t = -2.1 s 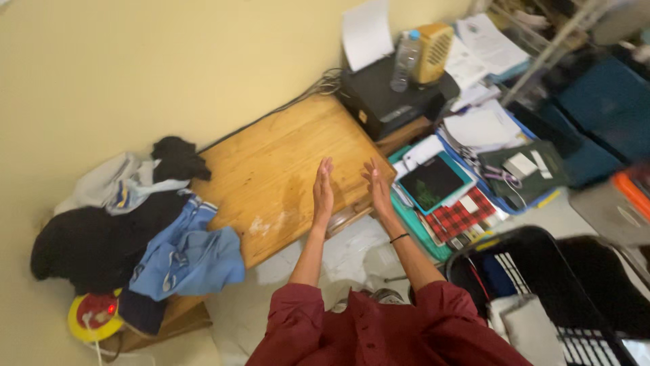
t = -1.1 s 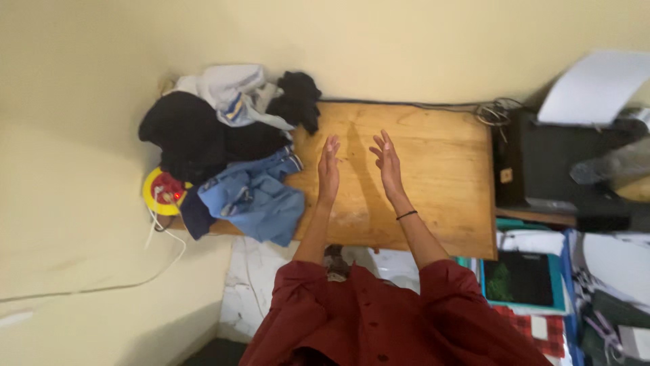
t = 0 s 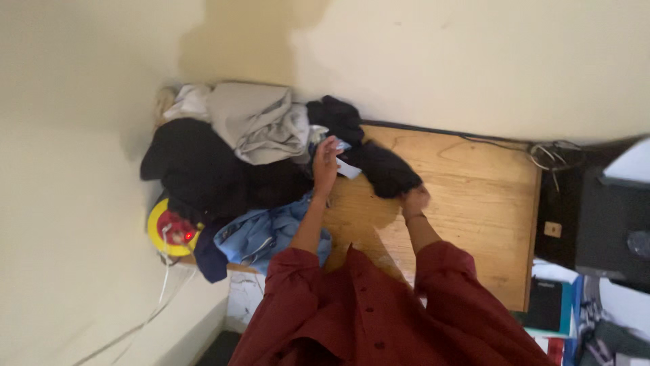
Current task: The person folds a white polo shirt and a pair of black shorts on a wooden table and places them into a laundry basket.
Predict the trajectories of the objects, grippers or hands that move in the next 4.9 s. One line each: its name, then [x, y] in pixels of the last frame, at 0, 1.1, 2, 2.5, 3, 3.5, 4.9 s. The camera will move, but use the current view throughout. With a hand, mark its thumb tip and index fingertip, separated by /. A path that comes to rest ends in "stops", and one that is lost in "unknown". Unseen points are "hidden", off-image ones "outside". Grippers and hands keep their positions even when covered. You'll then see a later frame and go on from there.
black shorts: [386, 169] [430, 209] [476, 243] [502, 252] [481, 237] [474, 226] [464, 221]
pale blue garment with navy and yellow trim: [337, 156] [348, 174] stops
left hand: [331, 147]/[334, 140] [418, 177]/[417, 172] [448, 232]/[435, 213] [468, 224]/[471, 212] [427, 258]/[422, 236] [406, 240]/[400, 238] [399, 259]/[403, 237]
right hand: [420, 175]/[412, 177] [444, 203]/[439, 197] [527, 232]/[526, 229] [554, 239]/[542, 226] [500, 276]/[502, 258] [434, 270]/[434, 248] [425, 249]/[426, 248]

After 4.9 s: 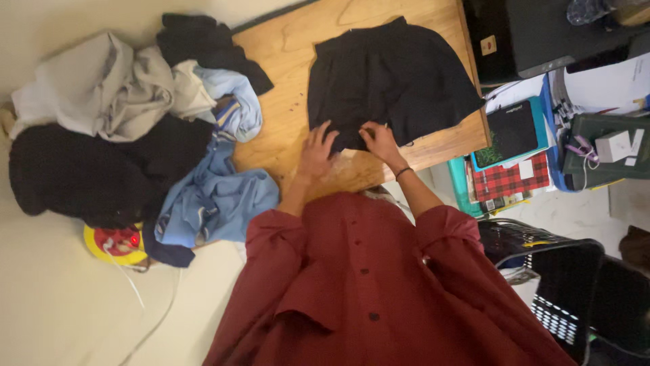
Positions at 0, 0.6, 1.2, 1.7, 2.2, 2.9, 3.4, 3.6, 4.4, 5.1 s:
black shorts: [386, 83] [421, 96] [440, 96] [452, 57] [403, 77] [353, 54] [379, 83] [362, 95] [386, 98] [400, 95]
left hand: [339, 157]/[332, 133] [383, 78]/[375, 49] [438, 110]/[437, 117] [418, 41]/[422, 35] [364, 57]/[372, 51] [303, 61]/[320, 43] [335, 67]/[359, 63] [322, 61]/[348, 62] [358, 96]/[358, 83] [392, 84]/[349, 52]
right hand: [361, 133]/[362, 131] [431, 121]/[428, 124] [439, 91]/[433, 85] [480, 37]/[482, 10] [440, 61]/[415, 62] [403, 90]/[397, 85] [370, 97]/[375, 91] [380, 102]/[367, 102] [402, 77]/[396, 72] [435, 36]/[425, 48]

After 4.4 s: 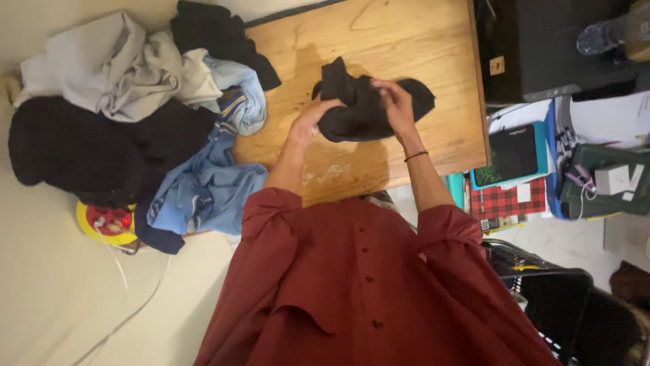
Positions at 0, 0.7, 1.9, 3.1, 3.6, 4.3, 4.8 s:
black shorts: [368, 107] [381, 105] [362, 94] [377, 71] [372, 66] [372, 71] [384, 74]
left hand: [340, 102]/[342, 90] [374, 94]/[334, 58] [360, 92]/[352, 67] [311, 34]/[305, 30] [343, 113]/[339, 100] [363, 113]/[358, 96] [345, 67]/[338, 64]
right hand: [384, 87]/[378, 82] [416, 50]/[407, 61] [371, 110]/[364, 106] [432, 23]/outside [404, 118]/[419, 100] [364, 98]/[387, 84] [415, 64]/[417, 60]

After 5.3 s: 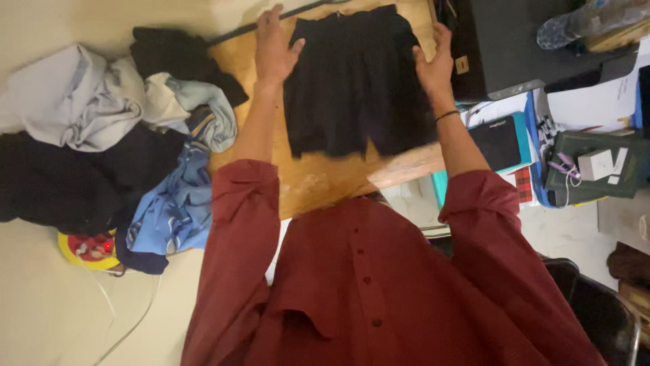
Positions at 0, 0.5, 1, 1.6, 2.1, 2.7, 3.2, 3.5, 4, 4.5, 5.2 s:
black shorts: [357, 81] [352, 78] [334, 102] [307, 108] [338, 99] [338, 85] [330, 95] [334, 93] [327, 109] [316, 108] [306, 108]
left hand: [304, 44]/[286, 14] [294, 130]/[283, 115] [309, 155]/[290, 113] [291, 142]/[277, 113] [290, 132]/[279, 113] [308, 87]/[301, 63] [318, 137]/[299, 116] [343, 169]/[336, 152] [326, 158]/[327, 151] [313, 166]/[316, 158] [274, 159]/[273, 135]
right hand: [416, 47]/[435, 23] [396, 109]/[398, 103] [383, 112]/[387, 95] [386, 134]/[395, 120] [378, 115]/[380, 99] [367, 70]/[366, 49] [373, 107]/[368, 89] [368, 139]/[365, 134] [342, 161]/[337, 151] [322, 163]/[326, 156] [333, 107]/[342, 92]

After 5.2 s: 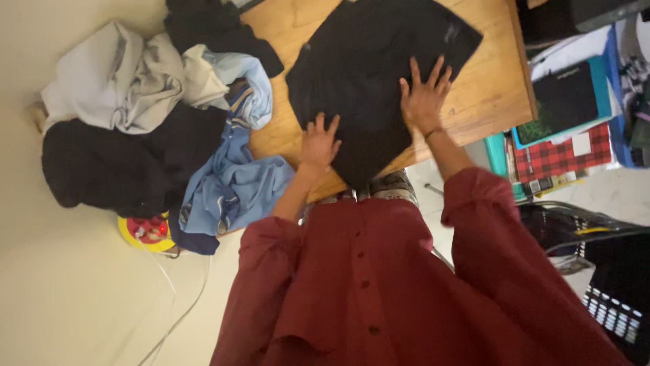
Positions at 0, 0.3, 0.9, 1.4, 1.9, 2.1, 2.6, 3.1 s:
black shorts: [374, 81] [361, 82] [386, 68] [415, 69] [419, 70] [417, 64] [399, 77] [397, 71]
left hand: [337, 145]/[336, 117] [343, 139]/[342, 113] [375, 151]/[363, 110] [374, 146]/[382, 124] [375, 142]/[377, 124] [375, 130]/[369, 113] [370, 157]/[371, 141] [373, 129]/[361, 119]
right hand: [406, 78]/[417, 58] [400, 45]/[404, 18] [439, 114]/[431, 95] [488, 145]/[477, 108] [501, 112]/[488, 105] [509, 74]/[498, 63] [448, 147]/[448, 129] [445, 136]/[449, 109]

